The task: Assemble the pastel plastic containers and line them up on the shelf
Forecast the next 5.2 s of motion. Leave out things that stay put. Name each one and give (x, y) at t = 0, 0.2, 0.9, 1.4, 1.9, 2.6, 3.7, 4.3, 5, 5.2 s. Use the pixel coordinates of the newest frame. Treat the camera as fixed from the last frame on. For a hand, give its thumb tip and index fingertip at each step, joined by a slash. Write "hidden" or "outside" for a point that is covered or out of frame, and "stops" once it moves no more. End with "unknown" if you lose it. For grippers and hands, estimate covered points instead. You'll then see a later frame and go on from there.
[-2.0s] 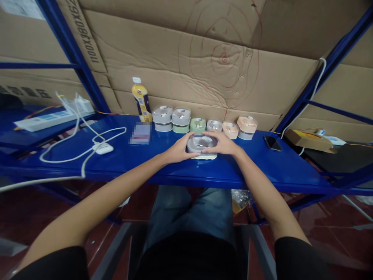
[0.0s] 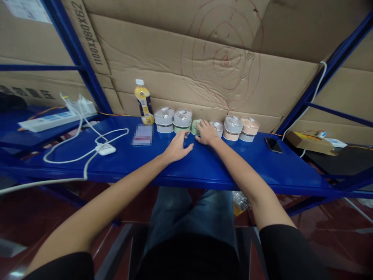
green plastic container with clear lid: (197, 128) (198, 132) (200, 147) (200, 144) (199, 144) (201, 148) (215, 117) (217, 122) stops
grey plastic container with clear lid: (183, 118) (183, 118) (183, 118) (183, 118) (183, 118) (183, 118) (183, 118) (180, 119) (195, 127) (197, 141)
left hand: (192, 144)/(191, 133) (192, 142)/(189, 132) (198, 160)/(196, 132) (197, 150)/(196, 145) (196, 150)/(193, 133) (200, 160)/(197, 134) (191, 141)/(186, 127) (182, 133)/(178, 124) (181, 126)/(176, 121) (192, 141)/(190, 131)
right hand: (196, 137)/(196, 124) (194, 141)/(197, 132) (198, 154)/(197, 136) (215, 139)/(218, 129) (213, 143)/(213, 126) (199, 157)/(195, 137) (207, 120)/(219, 112) (185, 128)/(185, 109) (204, 135)/(202, 121) (205, 149)/(203, 134)

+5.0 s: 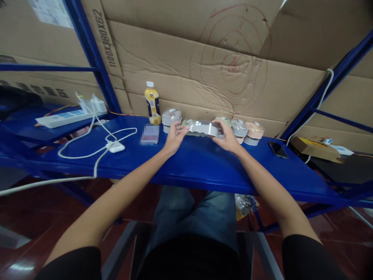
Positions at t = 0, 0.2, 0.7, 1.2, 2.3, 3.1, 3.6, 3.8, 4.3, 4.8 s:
grey plastic container with clear lid: (202, 128) (204, 142) (206, 149) (209, 150) (208, 149) (206, 138) (207, 132) (210, 131) stops
green plastic container with clear lid: (187, 126) (187, 126) (187, 126) (187, 126) (187, 126) (191, 127) (189, 140) (201, 147) (213, 153) (200, 139)
left hand: (188, 128)/(183, 122) (198, 143)/(195, 133) (204, 162)/(202, 136) (205, 159)/(206, 152) (206, 162)/(202, 133) (192, 135)/(196, 126) (192, 149)/(182, 134) (199, 158)/(198, 139) (210, 163)/(211, 150) (197, 145)/(195, 139)
right hand: (210, 137)/(209, 124) (211, 150)/(209, 136) (203, 160)/(202, 140) (223, 142)/(225, 135) (204, 157)/(201, 141) (205, 147)/(208, 135) (201, 143)/(202, 140) (198, 159)/(198, 134) (220, 145)/(222, 137) (224, 144)/(225, 137)

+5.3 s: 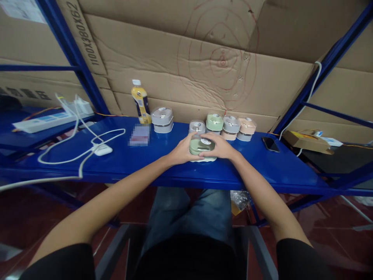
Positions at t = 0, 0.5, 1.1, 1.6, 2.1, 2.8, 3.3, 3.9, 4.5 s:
green plastic container with clear lid: (202, 146) (203, 150) (200, 150) (182, 126) stops
grey plastic container with clear lid: (161, 116) (161, 116) (161, 116) (161, 116) (161, 116) (162, 116) (200, 139) (200, 147) (197, 142)
left hand: (205, 159)/(200, 132) (202, 164)/(201, 134) (202, 164)/(198, 134) (186, 135)/(171, 121) (188, 128)/(177, 123) (172, 121)/(155, 110) (196, 151)/(195, 126) (196, 158)/(201, 148) (193, 150)/(193, 132)
right hand: (199, 156)/(197, 137) (198, 157)/(196, 139) (196, 159)/(194, 141) (219, 127)/(214, 129) (205, 140)/(206, 140) (192, 147)/(193, 142) (201, 148)/(205, 123) (218, 134)/(218, 132) (214, 142)/(215, 129)

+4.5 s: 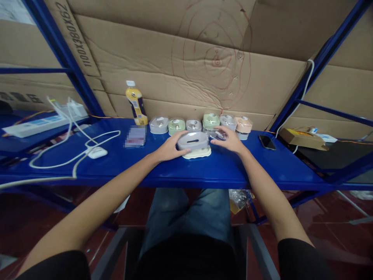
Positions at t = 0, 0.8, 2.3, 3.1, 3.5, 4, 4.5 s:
grey plastic container with clear lid: (193, 142) (197, 145) (194, 119) stops
grey plastic container with clear lid: (159, 125) (159, 125) (159, 125) (158, 120) (194, 140) (199, 149) (194, 140)
left hand: (190, 150)/(189, 132) (196, 159)/(194, 135) (199, 120)/(185, 112) (166, 123)/(151, 116) (188, 150)/(188, 123) (196, 161)/(196, 133) (191, 149)/(193, 144)
right hand: (210, 141)/(212, 129) (195, 157)/(191, 138) (223, 123)/(214, 124) (220, 122)/(215, 129) (200, 146)/(202, 128) (199, 150)/(200, 136) (214, 134)/(218, 129)

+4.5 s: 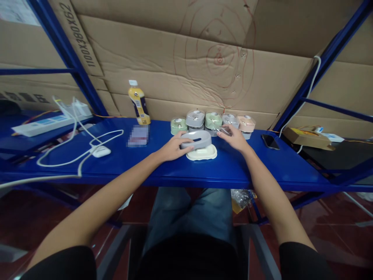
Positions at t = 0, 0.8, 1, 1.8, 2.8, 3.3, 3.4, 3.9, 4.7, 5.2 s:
grey plastic container with clear lid: (231, 121) (231, 121) (231, 121) (231, 121) (229, 123) (214, 122) stops
green plastic container with clear lid: (213, 120) (213, 120) (213, 120) (213, 120) (212, 121) (196, 120) stops
grey plastic container with clear lid: (196, 128) (196, 128) (196, 128) hidden (195, 131) (179, 129) stops
green plastic container with clear lid: (178, 126) (178, 126) (178, 126) (178, 126) (180, 129) (163, 129) stops
grey plastic container with clear lid: (195, 118) (195, 118) (195, 118) (195, 118) (195, 119) (179, 118) stops
grey plastic container with clear lid: (196, 140) (202, 145) (202, 146) (194, 135) (178, 117) (161, 116) stops
peach plastic container with clear lid: (247, 124) (247, 124) (247, 124) (247, 124) (244, 124) (231, 122) (230, 121) (244, 110) (203, 143) (198, 138)
grey plastic container with clear lid: (245, 135) (245, 135) (245, 135) (245, 135) (242, 135) (228, 134) (228, 130) stops
grey plastic container with clear lid: (212, 131) (212, 131) (212, 131) (212, 131) (211, 133) (196, 131) stops
peach plastic container with clear lid: (226, 133) (226, 133) (226, 133) hidden (227, 134) (213, 134) stops
left hand: (193, 148)/(195, 144) (201, 158)/(198, 131) (201, 160)/(198, 131) (194, 145)/(187, 125) (183, 122)/(170, 111) unknown
right hand: (216, 133)/(220, 129) (201, 154)/(198, 137) (198, 154)/(196, 137) (217, 127)/(214, 125) (250, 119)/(248, 121) (225, 127)/(236, 119) (223, 128)/(238, 117) (236, 116)/(251, 107) (202, 153)/(200, 134) (220, 142)/(220, 130)

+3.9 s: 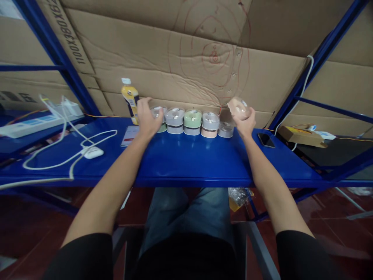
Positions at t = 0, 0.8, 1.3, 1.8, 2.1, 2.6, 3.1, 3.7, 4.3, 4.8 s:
peach plastic container with clear lid: (240, 109) (199, 143) (193, 138) (181, 139) (199, 146) (200, 145) (200, 147) (246, 124) (238, 129) (238, 129)
left hand: (163, 111)/(153, 99) (200, 158)/(198, 132) (193, 145)/(192, 142) (183, 147)/(180, 132) (201, 156)/(196, 131) (202, 159)/(196, 129) (200, 161)/(197, 134) (196, 152)/(193, 135) (196, 153)/(193, 137) (196, 154)/(194, 139)
right hand: (232, 115)/(247, 106) (198, 153)/(196, 133) (217, 141)/(216, 129) (217, 149)/(214, 136) (207, 148)/(202, 130) (200, 156)/(194, 136) unknown

